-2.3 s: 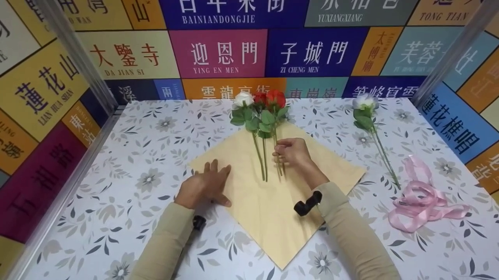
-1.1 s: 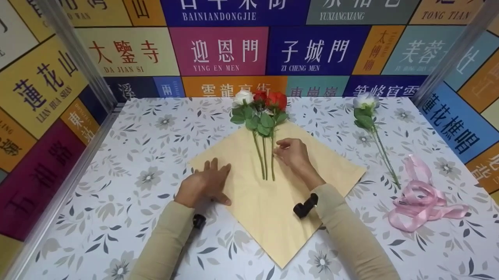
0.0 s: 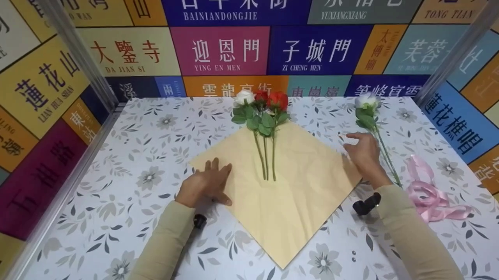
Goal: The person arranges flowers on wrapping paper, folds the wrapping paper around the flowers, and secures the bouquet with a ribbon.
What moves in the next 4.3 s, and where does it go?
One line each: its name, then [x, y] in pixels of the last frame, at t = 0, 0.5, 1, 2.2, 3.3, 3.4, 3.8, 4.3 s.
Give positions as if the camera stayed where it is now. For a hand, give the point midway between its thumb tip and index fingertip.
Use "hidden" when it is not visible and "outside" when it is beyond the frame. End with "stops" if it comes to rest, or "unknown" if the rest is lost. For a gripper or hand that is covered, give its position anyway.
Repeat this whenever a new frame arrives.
bluish-white rose: [377, 131] [377, 131] [378, 132] [373, 130] [326, 118] [319, 118] [298, 118] [283, 118]
right hand: [349, 136] [377, 141] [393, 150] [379, 144] [331, 131] [325, 131] [304, 131] [288, 129]

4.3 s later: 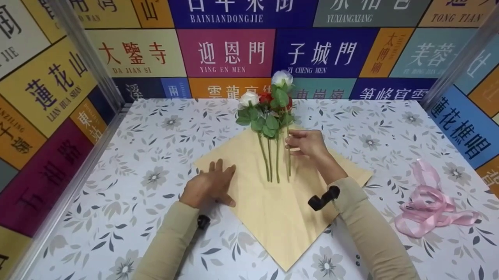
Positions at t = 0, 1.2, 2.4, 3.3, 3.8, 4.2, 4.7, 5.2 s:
bluish-white rose: [288, 120] [273, 122] [268, 102] stops
tan and green wrapping paper: [283, 188] [283, 188] [283, 188] [283, 186] [282, 171] [282, 164] stops
left hand: [239, 180] [240, 180] [249, 203] [247, 211] [252, 195] [250, 173] [247, 157] [248, 178]
right hand: [292, 131] [277, 140] [295, 194] [301, 218] [305, 189] [311, 153] [281, 168] [275, 168]

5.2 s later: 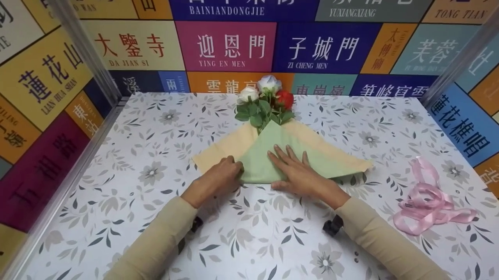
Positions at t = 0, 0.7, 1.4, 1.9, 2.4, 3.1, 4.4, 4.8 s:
left hand: [247, 174] [242, 176] [237, 176] [234, 176] [233, 176] [233, 176] [230, 164] [224, 159]
right hand: [275, 164] [281, 163] [251, 158] [253, 159] [277, 158] [322, 160] [349, 164] [350, 164]

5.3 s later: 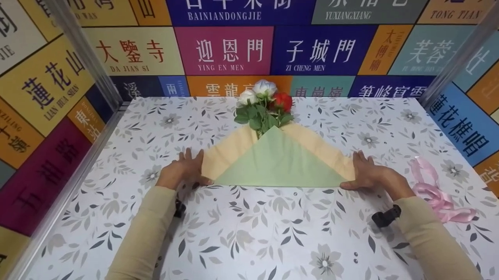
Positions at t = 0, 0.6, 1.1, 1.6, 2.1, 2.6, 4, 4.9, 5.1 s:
tan and green wrapping paper: [280, 159] [280, 159] [280, 159] [280, 159] [280, 158] [280, 158] [285, 158] [296, 158] [296, 157]
left hand: [211, 162] [209, 162] [212, 165] [210, 154] [211, 162] [213, 158] [233, 126] [257, 116] [261, 116]
right hand: [352, 166] [358, 165] [356, 166] [320, 153] [281, 159] unknown

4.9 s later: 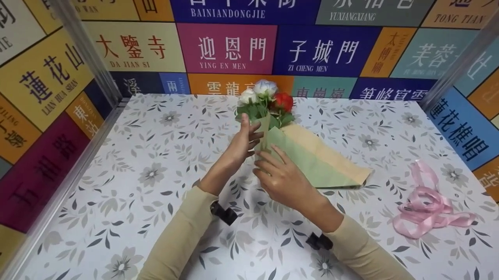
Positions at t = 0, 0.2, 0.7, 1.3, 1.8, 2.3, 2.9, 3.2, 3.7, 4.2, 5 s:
left hand: [259, 116] [263, 116] [264, 152] [269, 172] [266, 169] [260, 156] [255, 145] [251, 139] [256, 133] stops
right hand: [261, 169] [258, 175] [279, 169] [282, 155] [271, 159] [268, 161] unknown

